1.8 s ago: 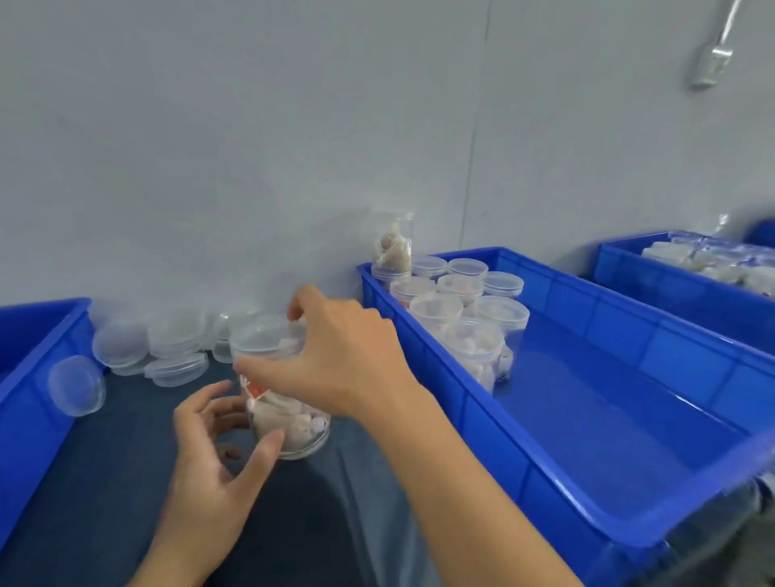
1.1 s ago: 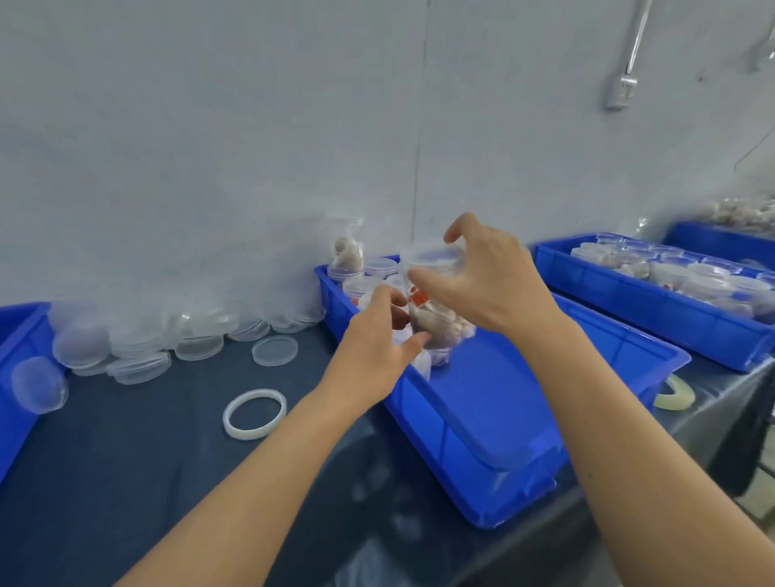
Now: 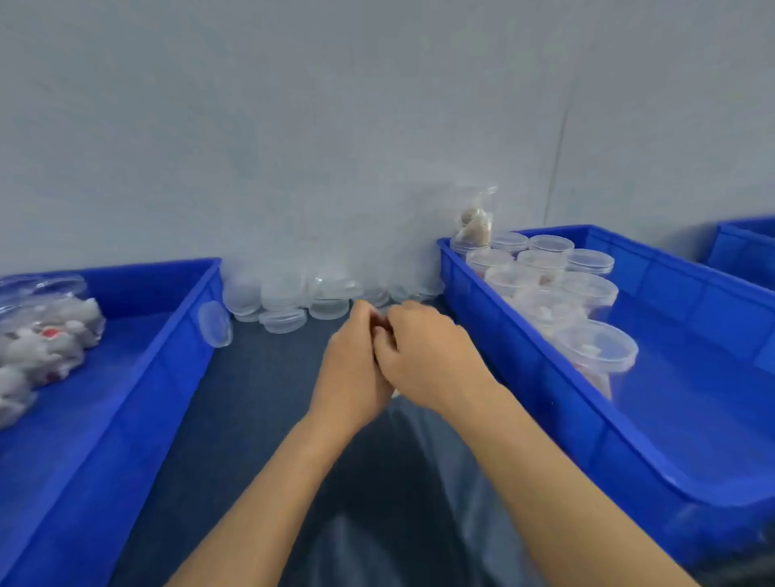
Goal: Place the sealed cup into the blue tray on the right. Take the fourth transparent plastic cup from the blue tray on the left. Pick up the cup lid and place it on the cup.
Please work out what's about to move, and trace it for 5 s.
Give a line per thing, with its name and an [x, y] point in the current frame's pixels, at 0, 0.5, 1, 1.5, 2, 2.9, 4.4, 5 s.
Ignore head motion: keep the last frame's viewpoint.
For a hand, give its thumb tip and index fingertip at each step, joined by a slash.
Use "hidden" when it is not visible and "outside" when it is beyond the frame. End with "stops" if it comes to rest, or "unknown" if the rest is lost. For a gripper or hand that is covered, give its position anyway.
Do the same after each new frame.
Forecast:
clear plastic cup with sachets and label: hidden outside outside outside outside [320, 339] [321, 343] [341, 343]
round clear plastic lid: [397, 319] [397, 319] [397, 319] [397, 319] [397, 319] [397, 319] [371, 295] [350, 309]
left hand: [395, 350]/[388, 338] [318, 396]/[313, 403] [223, 376]/[227, 337] outside outside [316, 356]/[283, 308] [335, 349]/[299, 329] [356, 358]/[316, 323]
right hand: [381, 321]/[393, 339] [311, 404]/[311, 421] [222, 346]/[232, 371] outside outside [319, 356]/[322, 318] [349, 308]/[358, 246] [327, 301]/[329, 277]

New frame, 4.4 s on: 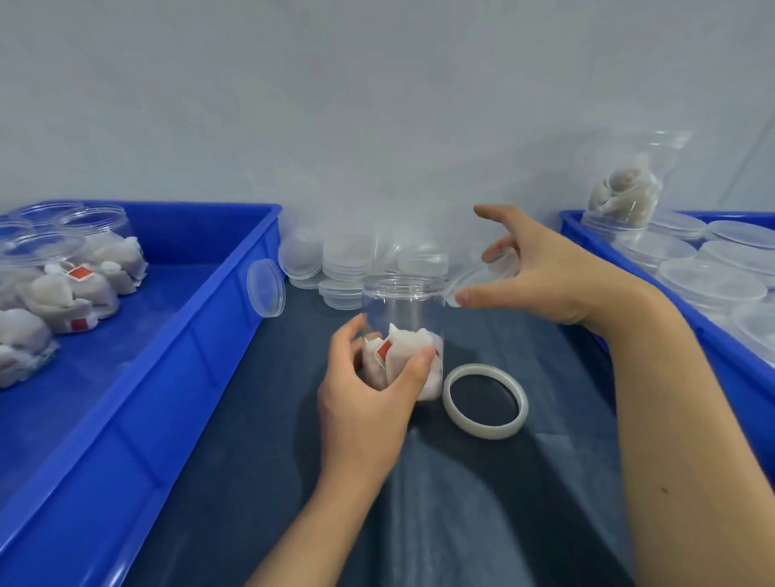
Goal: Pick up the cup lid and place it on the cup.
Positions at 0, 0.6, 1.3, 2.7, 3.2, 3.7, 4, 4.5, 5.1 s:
clear plastic cup with sachets and label: [403, 339] [433, 345] [435, 366] [451, 375] [452, 374] [447, 361] [465, 388] [457, 370] [478, 401]
round clear plastic lid: [482, 280] [452, 297] [453, 300] [476, 312] [483, 314] [474, 312] [482, 315] [494, 321] [497, 328]
left hand: [430, 357]/[375, 316] [463, 377]/[402, 311] [419, 358]/[422, 346] [451, 373]/[432, 338] [465, 385]/[427, 331] [478, 398]/[424, 326] [439, 371]/[452, 361] [483, 400]/[434, 327] [456, 381]/[472, 372]
right hand: [454, 297]/[472, 205] [430, 284]/[426, 246] [443, 304]/[407, 283] [501, 323]/[485, 291] [487, 325]/[484, 307] [507, 320]/[492, 308] [519, 316]/[489, 294] [500, 332]/[491, 316] [537, 311]/[494, 308]

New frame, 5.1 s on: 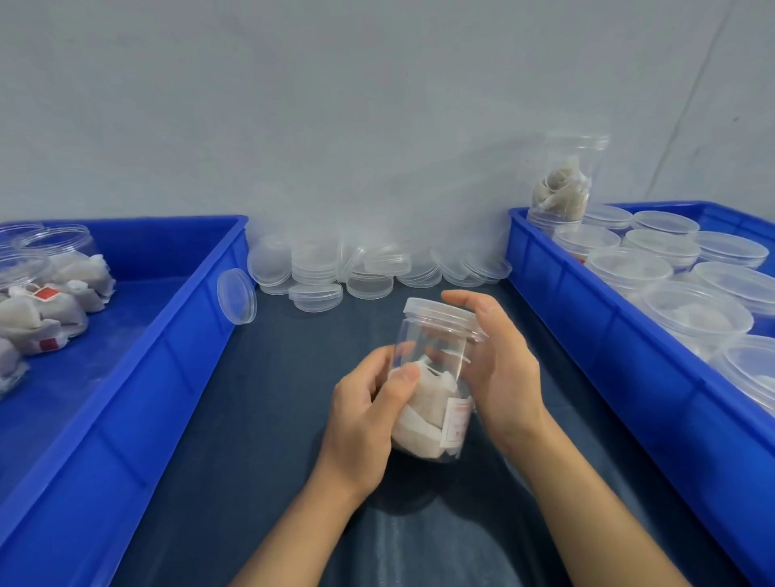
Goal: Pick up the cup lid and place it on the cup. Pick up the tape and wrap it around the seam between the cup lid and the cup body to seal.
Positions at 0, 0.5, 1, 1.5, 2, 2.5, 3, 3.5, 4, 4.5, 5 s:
clear plastic cup with sachets and label: [434, 382] [420, 386] [439, 376] [433, 384] [430, 384] [416, 358] [424, 371] [420, 361] [433, 377] [436, 375] [362, 342]
round clear plastic lid: [444, 317] [453, 315] [457, 311] [455, 313] [454, 312] [447, 318] [439, 306] [426, 298] [442, 308] [445, 311] [362, 295]
left hand: [410, 366]/[427, 357] [389, 348]/[454, 376] [415, 361]/[428, 347] [406, 357]/[436, 356] [404, 349]/[450, 363] [438, 380]/[397, 329] [391, 341]/[414, 345] [394, 340]/[400, 330] [419, 349]/[439, 351] [446, 377]/[429, 339] [398, 358]/[340, 314]
right hand: [475, 300]/[442, 300] [486, 312]/[439, 314] [490, 290]/[460, 282] [471, 316]/[446, 301] [465, 321]/[441, 305] [440, 321]/[440, 298] [465, 312]/[441, 303] [460, 310]/[446, 299] [470, 304]/[442, 301] [462, 309]/[444, 299] [420, 391]/[443, 389]

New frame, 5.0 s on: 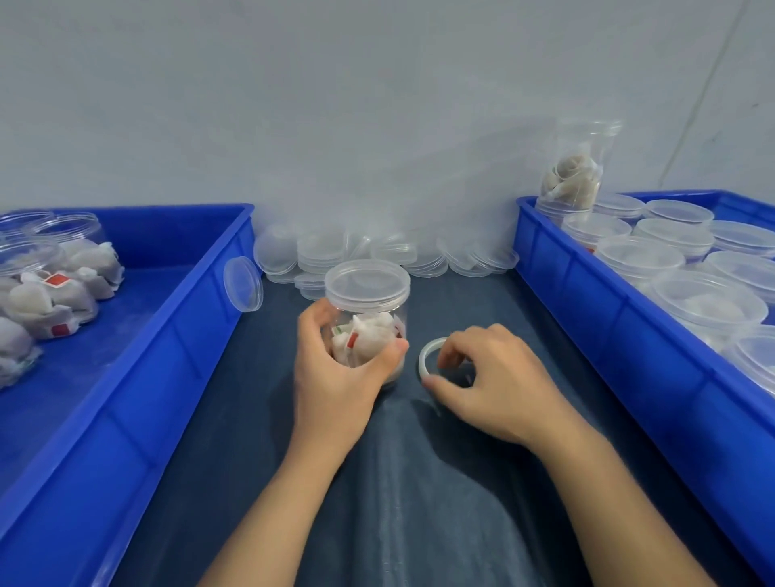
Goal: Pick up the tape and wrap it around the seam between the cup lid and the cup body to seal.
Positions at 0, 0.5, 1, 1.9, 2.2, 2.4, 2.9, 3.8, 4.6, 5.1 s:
clear plastic cup with sachets and label: [367, 329] [357, 325] [347, 318] stops
round clear plastic lid: [367, 282] [354, 283] [343, 281] stops
thin roll of clear tape: [449, 364] [441, 328] [424, 341] [417, 334] [431, 316] [446, 319] [456, 333] [421, 329] [425, 309] [431, 309]
left hand: [403, 345]/[345, 301] [382, 343]/[323, 290] [390, 330]/[383, 316] [387, 329]/[393, 337] [395, 331]/[401, 342] [405, 332]/[410, 342] [395, 330]/[391, 337] [367, 319]/[366, 327] [340, 309]/[337, 315] [347, 307]/[302, 289]
right hand: [425, 379]/[448, 377] [440, 331]/[447, 344] [458, 329]/[457, 341] [418, 338]/[419, 339] [418, 332]/[423, 310] [426, 326]/[437, 297] [407, 350]/[402, 317] [408, 337]/[440, 368] [395, 304]/[423, 341] [401, 302]/[430, 341]

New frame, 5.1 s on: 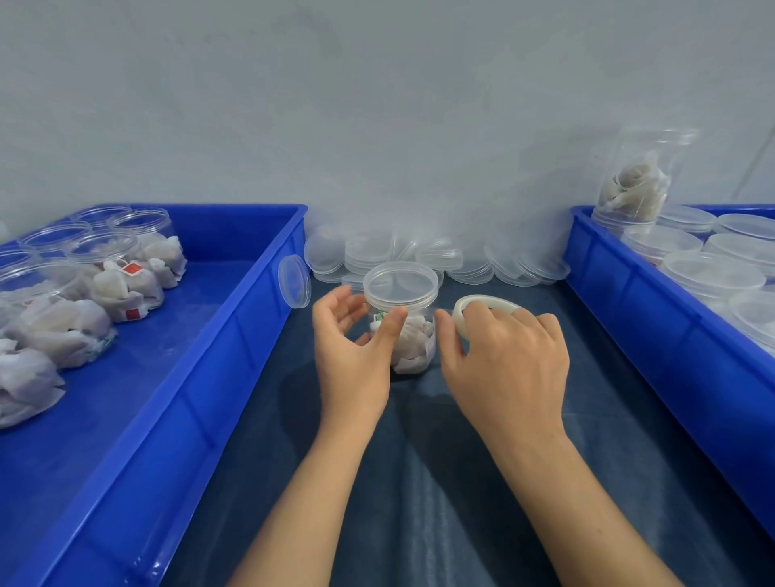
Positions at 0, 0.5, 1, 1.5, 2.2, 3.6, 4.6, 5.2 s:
clear plastic cup with sachets and label: [402, 324] [401, 328] [407, 345] [415, 359] [427, 356] [423, 367] [410, 363] [431, 373]
round clear plastic lid: [401, 284] [401, 288] [409, 294] [420, 303] [423, 306] [432, 311] [418, 307] [438, 316]
thin roll of clear tape: [489, 317] [498, 317] [494, 319] [492, 328] [500, 322] [500, 331] [493, 334] [506, 343]
left hand: [399, 309]/[356, 290] [411, 317]/[370, 294] [413, 309]/[382, 280] [409, 309]/[395, 288] [461, 325]/[399, 282] [425, 310]/[413, 278] [430, 311]/[396, 292] [436, 310]/[422, 310]
right hand: [454, 308]/[482, 349] [468, 308]/[493, 352] [478, 313]/[501, 342] [471, 322]/[500, 354] [474, 321]/[500, 357] [478, 325]/[512, 362] [487, 333]/[519, 366] [483, 332]/[520, 367]

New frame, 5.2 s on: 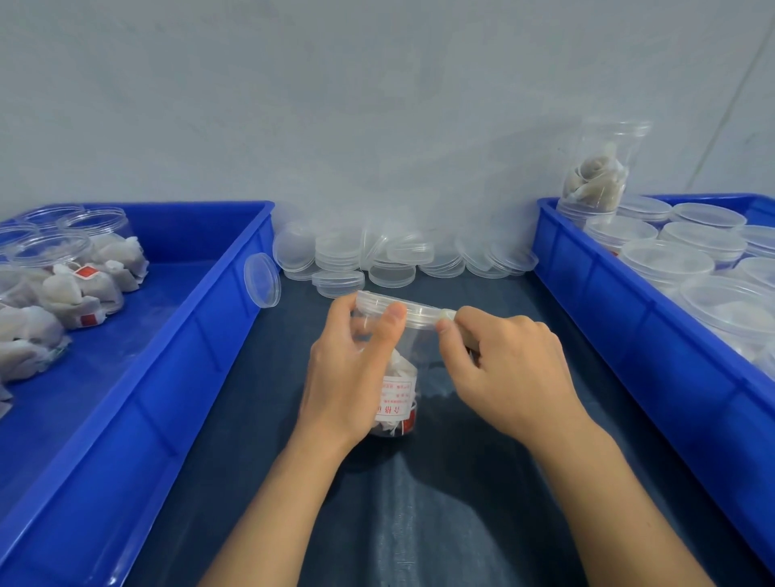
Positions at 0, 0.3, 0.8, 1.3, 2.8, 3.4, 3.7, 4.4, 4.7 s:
clear plastic cup with sachets and label: [395, 368] [395, 368] [394, 365] [379, 360] [392, 372] [379, 368] [375, 369] [383, 376] [385, 376]
round clear plastic lid: [402, 310] [404, 310] [404, 306] [389, 304] [404, 314] [392, 311] [385, 310] [395, 316] [397, 316]
thin roll of clear tape: [470, 334] [470, 338] [471, 336] [453, 336] [471, 344] [452, 338] [458, 338] [469, 347] [470, 351]
left hand: [398, 304]/[388, 305] [399, 306]/[364, 299] [422, 327]/[377, 297] [409, 317]/[359, 283] [396, 317]/[373, 299] [414, 321]/[380, 311] [389, 308]/[379, 311] [388, 316]/[387, 323] [395, 315]/[396, 324]
right hand: [447, 324]/[484, 358] [447, 325]/[486, 361] [449, 322]/[488, 360] [424, 336]/[470, 363] [445, 333]/[488, 363] [451, 336]/[471, 364] [448, 331]/[487, 366] [444, 336]/[493, 364] [444, 337]/[491, 365]

